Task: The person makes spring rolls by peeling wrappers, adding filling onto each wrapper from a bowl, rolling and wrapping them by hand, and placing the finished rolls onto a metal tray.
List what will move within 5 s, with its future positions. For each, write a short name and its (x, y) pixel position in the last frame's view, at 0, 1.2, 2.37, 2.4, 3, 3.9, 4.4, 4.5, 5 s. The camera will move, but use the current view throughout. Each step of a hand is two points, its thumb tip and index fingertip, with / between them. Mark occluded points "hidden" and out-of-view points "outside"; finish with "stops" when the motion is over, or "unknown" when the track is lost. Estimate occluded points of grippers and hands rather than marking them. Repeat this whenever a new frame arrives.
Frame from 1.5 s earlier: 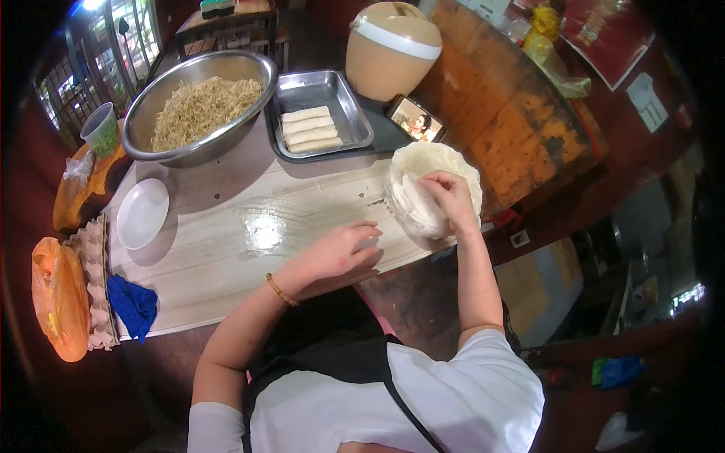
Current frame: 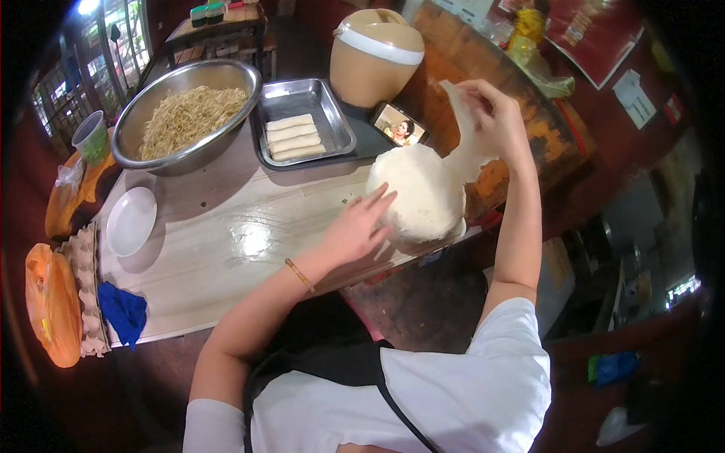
thin round spring roll wrapper: (468, 142) (237, 221) (222, 227) (222, 227) (222, 227) (222, 227) (222, 227) (222, 227) hidden
thin round spring roll wrapper: (417, 190) (417, 190) (409, 191) (407, 191) (274, 255) (251, 256) (260, 263) stops
left hand: (388, 230)/(394, 191) (210, 190)/(210, 187) (314, 232)/(317, 213) (321, 235)/(324, 214) (260, 222)/(267, 197) (220, 292)/(222, 285) (237, 304)/(235, 286) (226, 287)/(225, 265) (192, 205)/(193, 205)
right hand: (467, 94)/(463, 85) (282, 222)/(289, 188) (367, 209)/(369, 202) (362, 209)/(365, 201) (305, 233)/(285, 213) (295, 262)/(288, 258) (303, 264)/(302, 260) (288, 230)/(285, 220) (194, 139)/(198, 120)

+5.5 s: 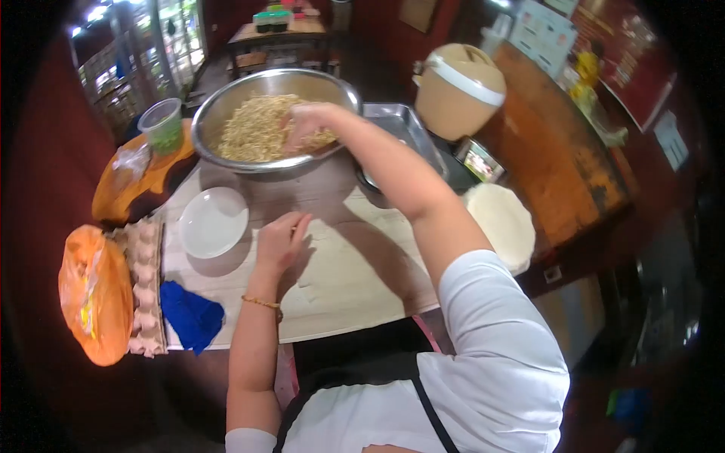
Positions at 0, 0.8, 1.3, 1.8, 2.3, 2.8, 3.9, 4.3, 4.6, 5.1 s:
handful of bean sprout filling: hidden (290, 133) (290, 100) (332, 250) (339, 249) stops
left hand: (310, 216)/(307, 216) (306, 216)/(301, 217) (299, 215)/(296, 214) (316, 229)/(303, 206) (341, 264)/(333, 234) (340, 257)/(336, 236) (301, 223)/(297, 219) (300, 222)/(297, 218) (295, 219)/(291, 216) (288, 218)/(284, 216)
right hand: (294, 146)/(286, 128) (295, 136)/(283, 125) (300, 115)/(281, 100) (345, 257)/(325, 246) (358, 258)/(339, 242) (360, 245)/(356, 236) (286, 149)/(275, 138) (294, 142)/(281, 135) (293, 136)/(281, 131) (297, 131)/(288, 125)

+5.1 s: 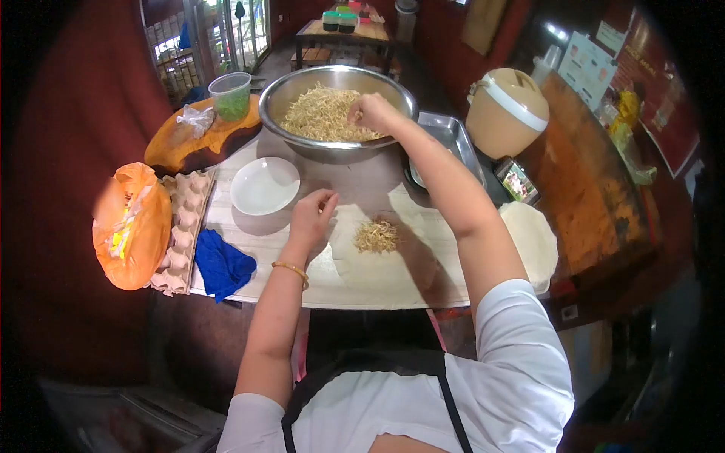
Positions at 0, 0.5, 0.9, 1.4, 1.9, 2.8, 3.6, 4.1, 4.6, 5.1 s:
handful of bean sprout filling: (376, 236) (376, 236) (378, 239) (383, 237) (393, 234) (382, 238) (393, 234) (395, 236) (393, 237) (388, 237)
handful of bean sprout filling: (357, 118) (376, 225) (380, 234) hidden hidden hidden hidden hidden hidden hidden
left hand: (336, 194)/(332, 193) (360, 208)/(353, 196) (372, 239)/(365, 223) (378, 249)/(378, 214) (396, 245)/(395, 211) (383, 249)/(379, 214) (394, 242)/(390, 216) (398, 244)/(396, 215) (387, 244)/(387, 211) (380, 241)/(378, 209)
right hand: (357, 121)/(349, 114) (383, 228)/(370, 220) (389, 232)/(385, 224) (397, 245)/(386, 223) (403, 239)/(402, 223) (392, 248)/(384, 227) (403, 242)/(397, 224) (406, 242)/(406, 224) (401, 246)/(395, 221) (407, 228)/(404, 211)

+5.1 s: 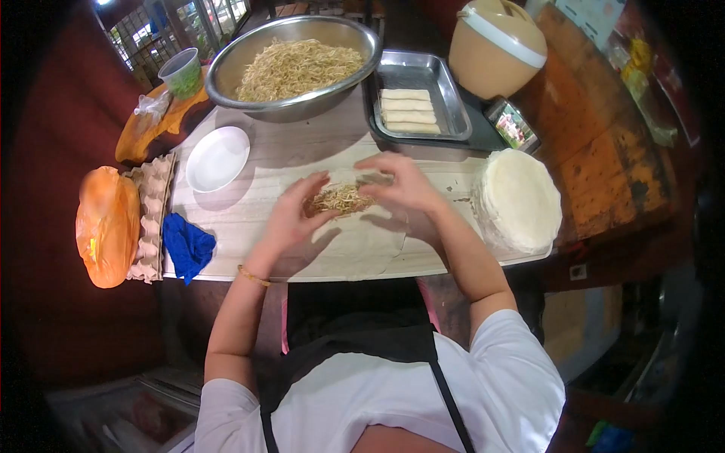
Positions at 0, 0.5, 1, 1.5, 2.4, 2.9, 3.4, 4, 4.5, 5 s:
thin round spring roll wrapper: (347, 225) (350, 221) (350, 221) (349, 221) (350, 223) (352, 225) (352, 223) (350, 221) (347, 210) (340, 196)
left hand: (332, 206)/(327, 169) (282, 182)/(272, 180) (287, 169)/(279, 163) (293, 194)/(297, 196) (316, 215)/(320, 198) (327, 220)/(325, 194) (315, 225)/(322, 211) (322, 226)/(326, 209) (322, 217)/(329, 197) (326, 183)/(324, 175)
right hand: (363, 188)/(360, 167) (383, 162)/(396, 159) (372, 153)/(379, 154) (383, 172)/(377, 176) (373, 194)/(361, 185) (369, 208)/(358, 187) (382, 221)/(376, 206) (379, 217)/(366, 204) (365, 205)/(353, 190) (344, 177)/(352, 173)

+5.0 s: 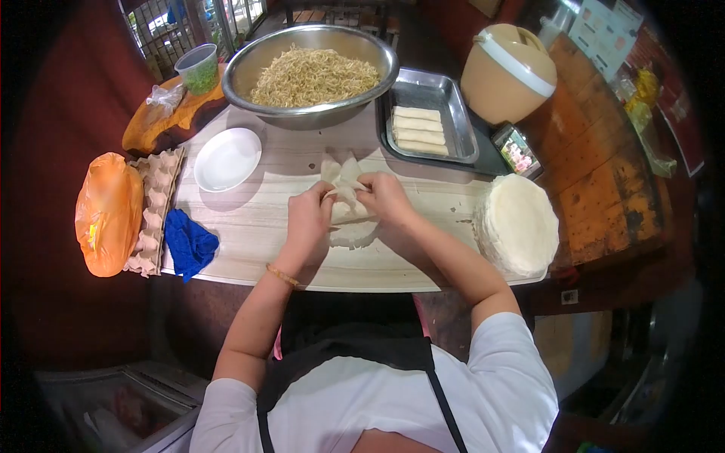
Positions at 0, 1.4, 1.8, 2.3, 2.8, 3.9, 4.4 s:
thin round spring roll wrapper: (347, 200) (343, 197) (345, 197) (349, 196) (340, 194) (347, 186) (350, 187)
thin round spring roll wrapper: (348, 208) (343, 205) (345, 201) (349, 200) (343, 197) (347, 189) (350, 188)
left hand: (335, 195)/(334, 187) (340, 215)/(341, 201) (340, 191)/(332, 194) (343, 192)/(342, 176) (354, 221)/(349, 190) (344, 201)/(348, 188) (339, 189)/(336, 180)
right hand: (353, 190)/(361, 187) (355, 211)/(355, 201) (346, 188)/(351, 183) (346, 189)/(350, 186) (346, 184)/(350, 175) (363, 201)/(359, 189) (364, 194)/(355, 179)

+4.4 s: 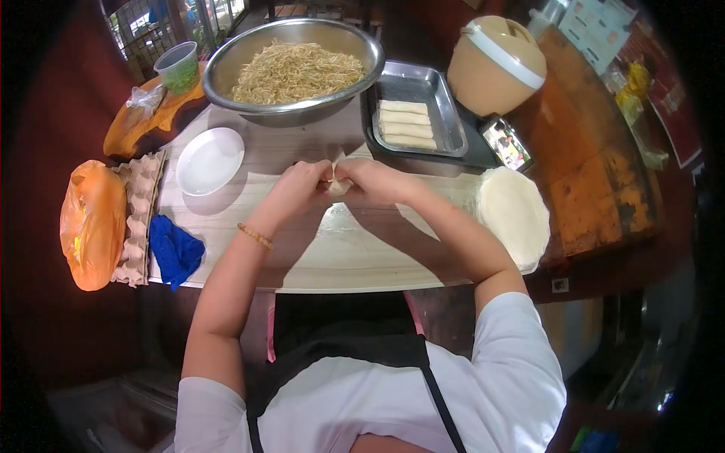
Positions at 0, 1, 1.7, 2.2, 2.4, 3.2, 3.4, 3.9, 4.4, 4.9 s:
thin round spring roll wrapper: (336, 185) (331, 175) (328, 162) (317, 163) (311, 163) (201, 155) (202, 158) (265, 151) (331, 235) (341, 260)
thin round spring roll wrapper: (336, 186) (331, 175) (328, 162) (317, 163) (311, 163) (201, 155) (202, 158) (265, 151) (331, 235) (341, 260)
left hand: (326, 188)/(322, 178) (324, 184)/(320, 162) (323, 178)/(312, 159) (255, 240)/(232, 212) (255, 238)/(233, 210) (258, 242)/(241, 217) unknown
right hand: (351, 192)/(341, 176) (348, 181)/(341, 170) (332, 177)/(327, 149) (317, 169)/(326, 152) (308, 173)/(324, 157) (196, 161)/(209, 144) (199, 165)/(210, 147) (266, 159)/(278, 143) (340, 243)/(346, 229) (351, 278)/(350, 244)

